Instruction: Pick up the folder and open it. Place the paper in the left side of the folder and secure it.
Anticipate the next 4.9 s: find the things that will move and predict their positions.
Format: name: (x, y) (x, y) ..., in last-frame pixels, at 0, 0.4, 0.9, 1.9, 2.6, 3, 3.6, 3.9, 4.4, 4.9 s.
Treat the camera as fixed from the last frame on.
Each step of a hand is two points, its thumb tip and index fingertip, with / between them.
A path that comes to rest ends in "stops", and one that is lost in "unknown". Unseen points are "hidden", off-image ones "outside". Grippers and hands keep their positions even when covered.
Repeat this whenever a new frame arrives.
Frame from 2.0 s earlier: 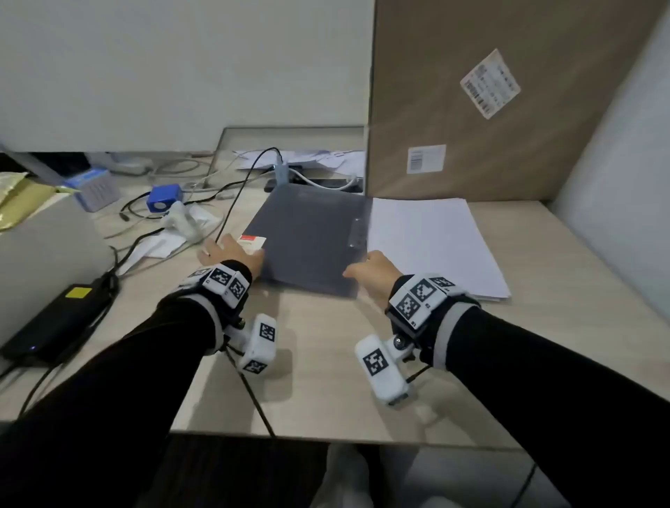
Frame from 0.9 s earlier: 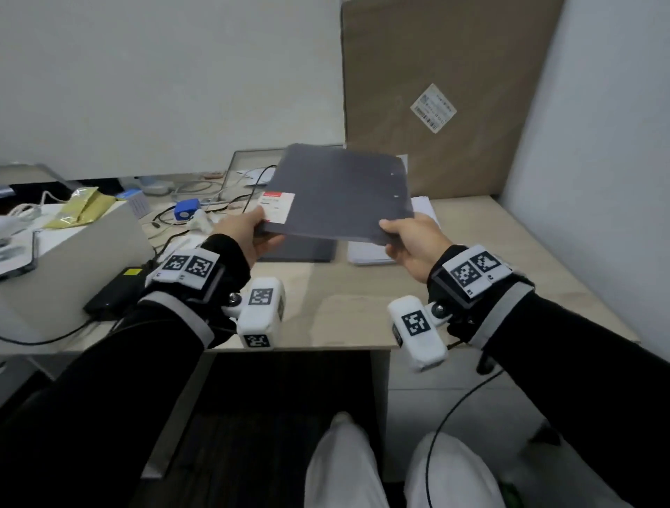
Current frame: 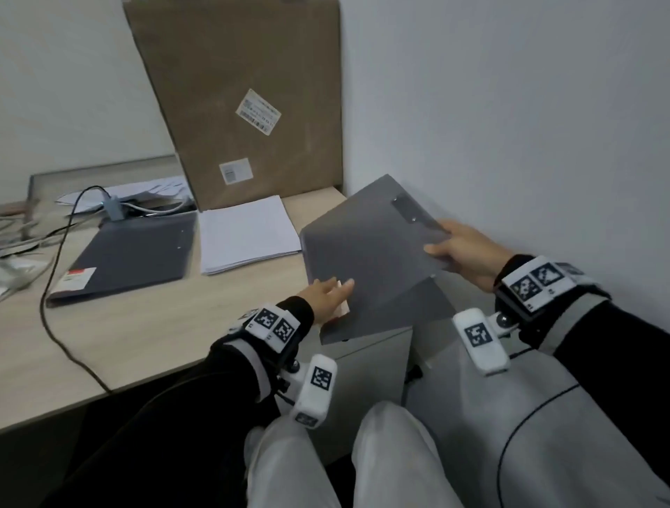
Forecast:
gray plastic folder: (375, 257) (322, 283) (334, 274) (345, 327) (331, 348) (353, 342) (354, 352) (352, 352) (332, 356) (324, 346)
left hand: (353, 281)/(339, 280) (239, 189)/(281, 218) (203, 354)/(197, 362) (208, 367)/(203, 319) (178, 313)/(164, 328) (291, 286)/(283, 276) (317, 301)/(307, 273) (316, 299)/(306, 273) (303, 304)/(296, 274) (235, 255)/(232, 249)
right hand: (427, 251)/(414, 232) (282, 192)/(261, 217) (281, 319)/(288, 281) (283, 344)/(277, 294) (250, 359)/(254, 308) (324, 283)/(328, 250) (325, 285)/(329, 254) (337, 251)/(341, 244) (381, 257)/(380, 239) (305, 238)/(310, 224)

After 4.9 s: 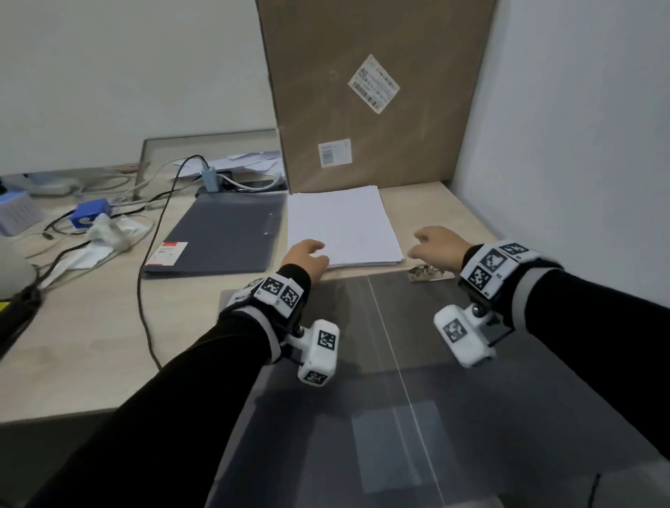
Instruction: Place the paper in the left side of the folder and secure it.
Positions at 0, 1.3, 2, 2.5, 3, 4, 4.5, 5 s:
gray plastic folder: (398, 372) (398, 372) (398, 372) (398, 372) (398, 372) (435, 373) (454, 312) (450, 321)
white paper sheets: (340, 225) (346, 226) (345, 174) (335, 189) (353, 235) (440, 285) (367, 334) (355, 356)
left hand: (327, 259)/(323, 249) (314, 213)/(293, 217) (287, 211)/(293, 195) (294, 223)/(295, 220) (303, 284)/(297, 276) (342, 327)/(339, 303) (270, 343)/(263, 320) (273, 358)/(282, 362)
right hand: (411, 252)/(418, 233) (365, 236)/(376, 228) (388, 189)/(383, 192) (387, 228)/(380, 210) (395, 276)/(396, 270) (484, 322)/(494, 321) (421, 369)/(440, 356) (411, 378)/(420, 364)

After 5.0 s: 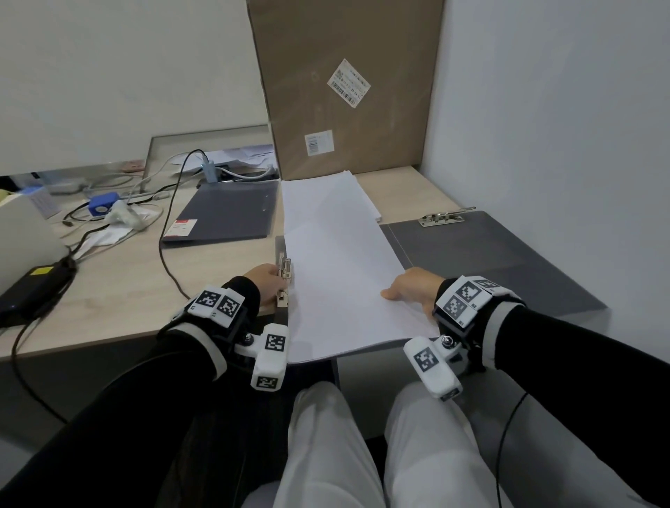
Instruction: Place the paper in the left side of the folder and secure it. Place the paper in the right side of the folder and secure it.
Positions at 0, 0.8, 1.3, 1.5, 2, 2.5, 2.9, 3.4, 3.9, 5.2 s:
gray plastic folder: (417, 260) (409, 258) (428, 302) stops
white paper sheets: (343, 283) (342, 282) (345, 291) (349, 292) (351, 299) stops
white paper sheets: (319, 192) (319, 192) (319, 192) (319, 192) (319, 192) (319, 192) (319, 192) (319, 192) (319, 192) (326, 168)
left hand: (280, 291)/(287, 291) (293, 293)/(296, 271) (304, 296)/(302, 278) (304, 295)/(302, 277) (305, 296)/(299, 270) (284, 243)/(288, 252) (288, 290)/(283, 267) (290, 298)/(284, 270) (289, 220)/(280, 217) (292, 191)/(291, 192)
right hand: (387, 293)/(394, 289) (382, 293)/(389, 288) (374, 281)/(395, 274) (362, 273)/(390, 242) (320, 293)/(334, 254) (320, 292)/(333, 253) (321, 292)/(334, 254) (324, 281)/(336, 254) (367, 214)/(375, 212) (357, 190)/(373, 194)

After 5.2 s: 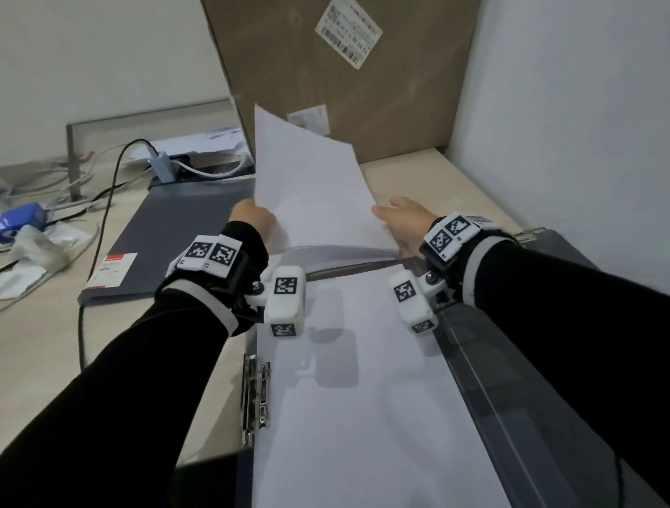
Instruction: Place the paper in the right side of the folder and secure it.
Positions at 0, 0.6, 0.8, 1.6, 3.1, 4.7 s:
gray plastic folder: (476, 367) (476, 367) (476, 367) (444, 376) (384, 369) (385, 414)
white paper sheets: (314, 199) (336, 200) (340, 204) (592, 326) (518, 438) (505, 401)
left hand: (267, 214)/(268, 210) (306, 292)/(296, 282) (314, 297)/(303, 286) (444, 409)/(440, 350) (413, 440)/(414, 410) (406, 392)/(402, 381)
right hand: (366, 207)/(388, 204) (380, 294)/(377, 279) (399, 288)/(396, 277) outside/(668, 394) (628, 438)/(640, 452) (620, 386)/(631, 395)

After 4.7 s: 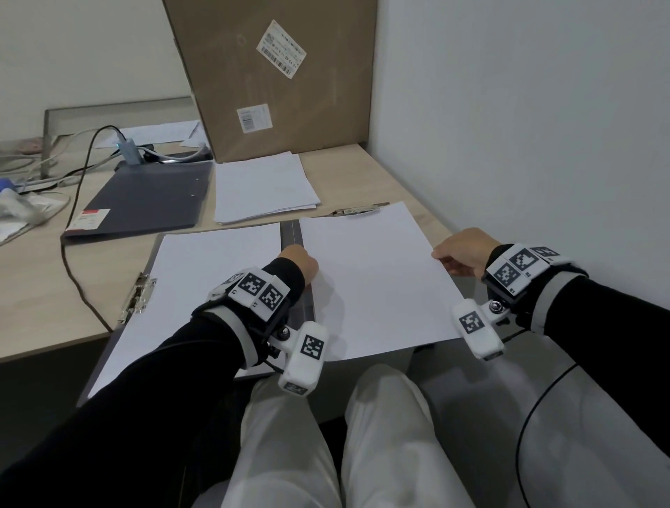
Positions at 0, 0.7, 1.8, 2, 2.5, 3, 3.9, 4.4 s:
gray plastic folder: (301, 293) (293, 283) (303, 273) (303, 273) (303, 273) (303, 273) (303, 273) (302, 310)
left hand: (312, 270)/(313, 273) (361, 364)/(344, 272) (352, 234)/(342, 218) (357, 205)/(354, 197) (374, 204)/(378, 193) (358, 175)/(359, 182) (329, 213)/(311, 226) (315, 216)/(326, 205)
right hand: (439, 259)/(439, 258) (439, 281)/(439, 291) (397, 226)/(412, 204) (379, 221)/(399, 195) (377, 232)/(398, 206) (375, 231)/(396, 208) (376, 231)/(396, 209) (410, 210)/(410, 201)

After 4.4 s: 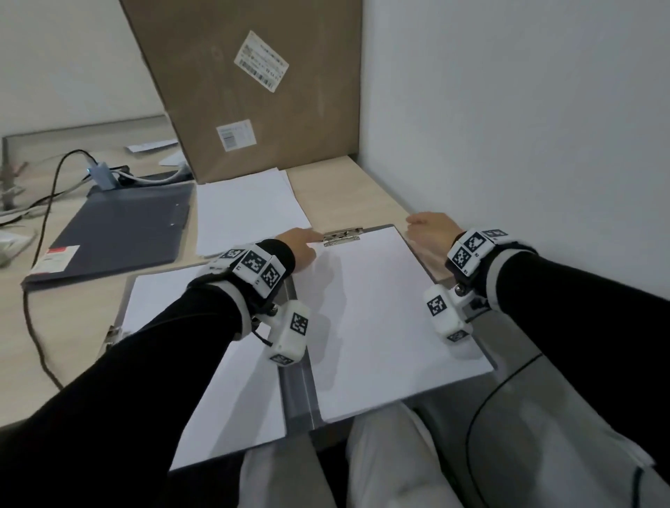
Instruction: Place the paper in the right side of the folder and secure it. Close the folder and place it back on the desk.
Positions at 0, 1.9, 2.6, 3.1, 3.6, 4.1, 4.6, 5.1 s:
gray plastic folder: (296, 372) (189, 267) (286, 318) (334, 204) (397, 192) (360, 190) (347, 180) (341, 184)
left hand: (306, 249)/(318, 234) (183, 338)/(189, 357) (201, 314)/(209, 337) (249, 255)/(261, 277) (339, 249)/(350, 249) (323, 212)/(328, 216) (325, 200)/(320, 202) (326, 187)/(316, 191)
right hand: (409, 236)/(409, 223) (174, 307)/(206, 310) (258, 428)/(233, 332) (388, 179)/(382, 140) (441, 181)/(442, 176) (395, 202)/(394, 204) (377, 193)/(379, 191) (388, 187)/(387, 187)

